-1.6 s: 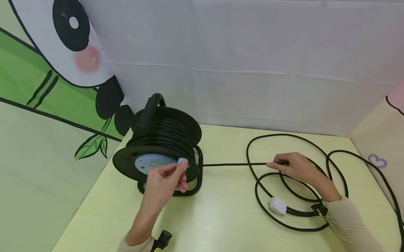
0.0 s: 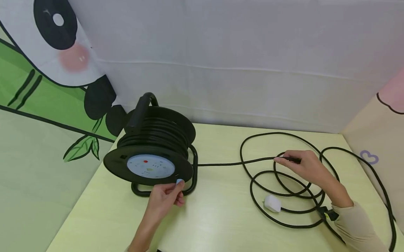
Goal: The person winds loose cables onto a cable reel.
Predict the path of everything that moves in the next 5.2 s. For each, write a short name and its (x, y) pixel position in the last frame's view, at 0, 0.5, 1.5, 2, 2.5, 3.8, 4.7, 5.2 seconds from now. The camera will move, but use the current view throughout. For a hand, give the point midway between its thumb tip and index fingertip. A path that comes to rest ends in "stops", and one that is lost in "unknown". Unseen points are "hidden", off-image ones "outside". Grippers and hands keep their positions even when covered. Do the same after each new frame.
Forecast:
black cable with white plug: (279, 158) (286, 156) (302, 158) (302, 157) (298, 158) (273, 160) (261, 160) (253, 161)
left hand: (179, 187) (169, 187) (123, 178) (110, 169) (110, 162) (146, 161) (175, 170) (185, 180)
right hand: (275, 163) (289, 161) (308, 161) (308, 160) (301, 163) (269, 164) (254, 164) (245, 166)

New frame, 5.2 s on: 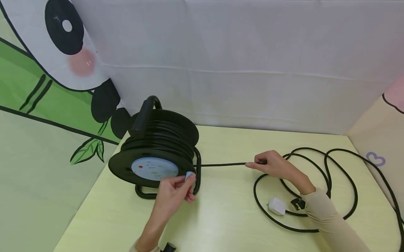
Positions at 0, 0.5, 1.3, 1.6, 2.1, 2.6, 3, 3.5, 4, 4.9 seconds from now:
black cable with white plug: (258, 163) (260, 164) (288, 157) (298, 154) (302, 157) (303, 158) (301, 157) (292, 159) (285, 159) (271, 162)
left hand: (190, 181) (185, 189) (167, 189) (153, 189) (134, 184) (125, 179) (118, 172) (116, 164) (123, 159) (151, 161)
right hand: (249, 168) (253, 168) (285, 162) (302, 160) (307, 164) (307, 163) (303, 162) (293, 163) (283, 164) (261, 166)

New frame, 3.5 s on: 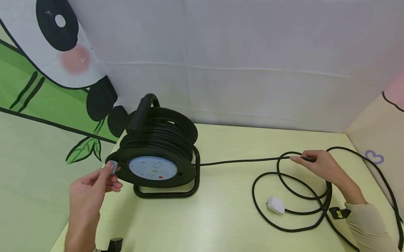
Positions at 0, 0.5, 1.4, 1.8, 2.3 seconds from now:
black cable with white plug: (291, 157) (284, 157) (271, 161) (268, 157) (276, 148)
left hand: (112, 164) (120, 159) (149, 161) (165, 166) (167, 168)
right hand: (293, 162) (282, 163) (260, 165) (257, 162) (266, 154)

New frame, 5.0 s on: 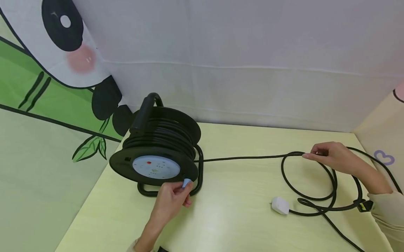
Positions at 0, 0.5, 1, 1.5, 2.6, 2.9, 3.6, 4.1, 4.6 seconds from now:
black cable with white plug: (305, 154) (307, 152) (327, 147) (336, 161) (305, 154) (296, 154) (285, 161) (294, 167) (315, 177)
left hand: (188, 188) (181, 190) (176, 190) (169, 190) (139, 183) (131, 180) (115, 166) (114, 163) (114, 162)
right hand: (302, 158) (304, 158) (331, 153) (344, 166) (302, 160) (293, 160) (272, 166) (289, 174) (314, 186)

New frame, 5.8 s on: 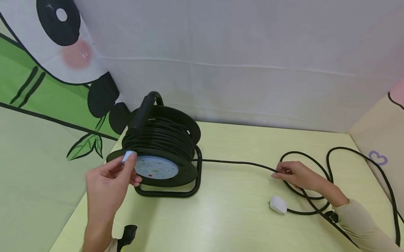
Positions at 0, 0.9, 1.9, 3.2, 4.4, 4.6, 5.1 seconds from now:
black cable with white plug: (279, 172) (268, 185) (289, 172) (309, 167) (306, 165) (304, 165) (298, 167)
left hand: (132, 157) (180, 171) (190, 185) (171, 193) (137, 185) (128, 181) (115, 170)
right hand: (270, 178) (241, 176) (279, 175) (310, 174) (305, 171) (303, 171) (297, 171)

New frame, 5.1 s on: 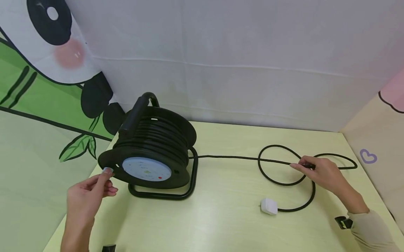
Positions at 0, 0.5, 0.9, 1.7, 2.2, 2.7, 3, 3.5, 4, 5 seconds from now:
black cable with white plug: (290, 164) (291, 166) (285, 168) (279, 168) (282, 167) (282, 167) (291, 162) (313, 158) (311, 167) (299, 171)
left hand: (109, 171) (108, 160) (116, 158) (150, 168) (171, 173) (184, 180) (185, 186) (177, 193) (161, 194) (131, 185)
right hand: (289, 168) (291, 171) (286, 173) (280, 173) (285, 174) (286, 174) (298, 167) (318, 165) (317, 172) (303, 178)

